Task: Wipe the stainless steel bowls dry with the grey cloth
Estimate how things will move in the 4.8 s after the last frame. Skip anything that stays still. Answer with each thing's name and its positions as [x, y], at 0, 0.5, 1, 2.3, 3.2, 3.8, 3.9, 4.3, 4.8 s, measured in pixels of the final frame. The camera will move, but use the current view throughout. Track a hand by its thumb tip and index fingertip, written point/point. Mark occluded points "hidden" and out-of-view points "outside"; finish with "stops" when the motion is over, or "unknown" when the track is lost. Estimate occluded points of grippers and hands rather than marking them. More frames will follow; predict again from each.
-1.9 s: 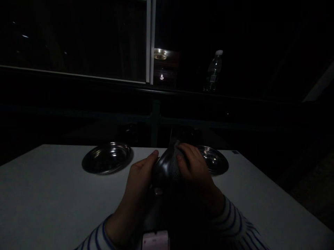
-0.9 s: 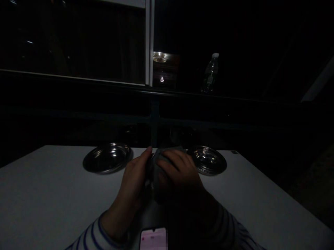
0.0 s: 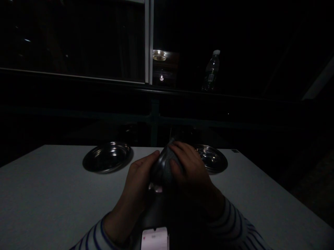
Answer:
stainless steel bowl: [166, 168] [165, 168] [160, 172] [167, 169] [161, 171] [163, 163] [162, 164] [166, 167] [162, 169]
grey cloth: [170, 160] [169, 160] [162, 161] [174, 159] [161, 164] [165, 159] [163, 159] [175, 158] [168, 159]
left hand: [161, 152]/[163, 162] [166, 154]/[169, 153] [155, 150]/[157, 154] [160, 149]/[163, 160] [158, 147]/[161, 159] [150, 143]/[151, 161] [148, 142]/[151, 163] [147, 146]/[155, 165] [147, 146]/[150, 164]
right hand: [173, 159]/[169, 146] [170, 163]/[167, 148] [157, 182]/[153, 165] [176, 157]/[172, 146] [161, 173]/[156, 158] [149, 191]/[144, 176] [152, 186]/[147, 169] [177, 158]/[173, 146] [168, 167]/[163, 153]

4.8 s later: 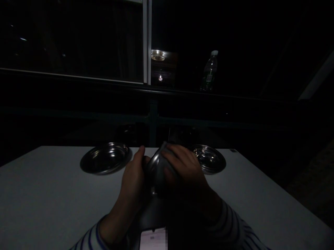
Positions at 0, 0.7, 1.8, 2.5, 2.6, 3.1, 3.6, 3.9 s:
grey cloth: [166, 160] [162, 159] [166, 160] [164, 163] [164, 158] [178, 157] [174, 156] [172, 156]
left hand: [145, 147]/[148, 165] [144, 145]/[145, 159] [163, 156]/[166, 153] [153, 149]/[155, 163] [153, 149]/[154, 162] [157, 150]/[160, 156] stops
right hand: [166, 168]/[161, 154] [149, 189]/[144, 174] [167, 166]/[164, 152] [163, 171]/[159, 158] [154, 180]/[150, 168] [182, 151]/[177, 144] [175, 159]/[170, 148] [171, 163]/[166, 151]

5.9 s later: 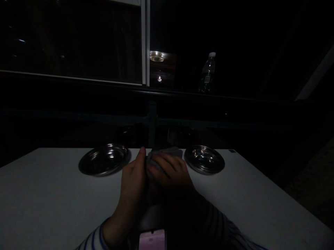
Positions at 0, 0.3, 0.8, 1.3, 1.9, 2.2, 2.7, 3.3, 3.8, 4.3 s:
stainless steel bowl: [161, 170] [160, 172] [160, 170] [160, 170] [159, 167] [158, 167] [152, 164] [155, 166] [156, 162] [159, 164]
grey cloth: [161, 157] [159, 163] [163, 154] [165, 155] [172, 157] [172, 153] [172, 154] [173, 151] [176, 152] [178, 157]
left hand: [147, 148]/[147, 169] [148, 149]/[147, 170] [144, 148]/[145, 168] [148, 146]/[142, 171] [148, 148]/[147, 167] [146, 147]/[143, 167] [138, 143]/[141, 156] [140, 142]/[145, 151] [134, 140]/[140, 142] [134, 142]/[143, 142]
right hand: [151, 182]/[147, 167] [156, 176]/[153, 157] [151, 184]/[147, 164] [157, 180]/[153, 160] [174, 162]/[166, 149] [168, 171]/[162, 155] [177, 163]/[168, 148] [175, 167]/[166, 153] [181, 162]/[172, 145] [182, 161]/[176, 141]

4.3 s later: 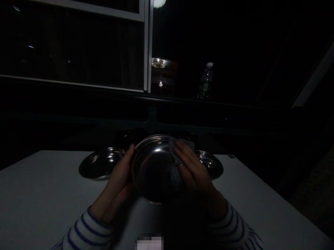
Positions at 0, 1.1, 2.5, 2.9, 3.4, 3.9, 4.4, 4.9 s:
stainless steel bowl: [158, 169] [145, 160] [145, 161] [151, 167] [159, 176] [154, 170] [155, 171] [159, 172]
grey cloth: [176, 162] [166, 166] [165, 164] [156, 167] [163, 166] [160, 167] [159, 162] [180, 160]
left hand: [135, 147]/[143, 147] [131, 147]/[135, 146] [131, 148]/[134, 144] unknown
right hand: [180, 166]/[174, 146] [173, 167]/[171, 147] [164, 178]/[162, 157] [152, 190]/[142, 180] [164, 170]/[160, 154] [143, 195]/[137, 180] [147, 192]/[140, 180] [182, 153]/[176, 142]

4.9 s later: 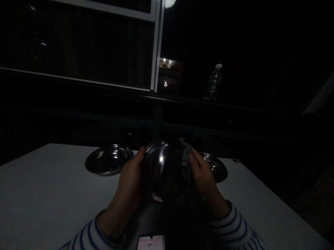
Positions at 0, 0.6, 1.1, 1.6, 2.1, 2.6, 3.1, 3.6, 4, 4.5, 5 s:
stainless steel bowl: [165, 171] [147, 158] [161, 171] [170, 178] [167, 180] [163, 177] [162, 178] [166, 183] [166, 183] [162, 179] [162, 175]
grey cloth: [186, 161] [162, 170] [176, 167] [188, 151] [173, 154] [164, 168] [162, 160] [170, 156] [169, 158] [162, 165] [158, 172]
left hand: [146, 149]/[153, 156] [133, 148]/[138, 142] [145, 153]/[151, 155] [153, 154]/[158, 159] [151, 152]/[156, 159] [148, 152]/[153, 157] [147, 152]/[152, 157] [153, 153]/[158, 159] [151, 152]/[156, 158] [149, 151]/[152, 157] [146, 151]/[151, 156]
right hand: [188, 154]/[182, 143] [160, 183]/[159, 165] [179, 167]/[174, 159] [191, 159]/[187, 149] [171, 171]/[164, 160] [163, 183]/[155, 171] [166, 177]/[160, 166] [170, 171]/[163, 161] [169, 173]/[162, 162] [164, 180]/[157, 169] [163, 183]/[154, 173]

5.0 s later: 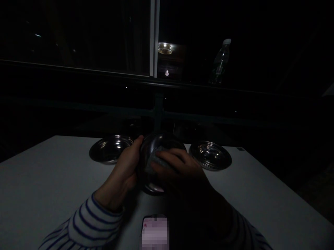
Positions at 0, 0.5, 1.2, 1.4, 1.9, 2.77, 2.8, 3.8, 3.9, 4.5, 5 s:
stainless steel bowl: [163, 162] [166, 168] [161, 154] [155, 148] [157, 142] [166, 151] [167, 152] [168, 165] stops
grey cloth: [158, 159] [170, 145] [154, 160] [152, 158] [156, 157] [153, 162] [153, 162] [174, 143] [184, 140] [166, 148] [181, 141]
left hand: [146, 139]/[152, 144] [153, 140]/[158, 147] [137, 137]/[144, 139] [132, 135]/[140, 136] [132, 134]/[140, 132] [139, 134]/[147, 139] [141, 135]/[149, 140] [152, 138]/[157, 145] [151, 138]/[156, 144] [154, 139]/[158, 148] [151, 140]/[156, 146]
right hand: [164, 170]/[154, 160] [170, 161]/[163, 151] [155, 174]/[148, 166] [157, 175]/[148, 166] [154, 178]/[144, 172] [156, 177]/[147, 172] [157, 176]/[148, 171] [179, 158]/[170, 147] [185, 153]/[176, 143] [173, 162]/[164, 152] [179, 156]/[171, 146]

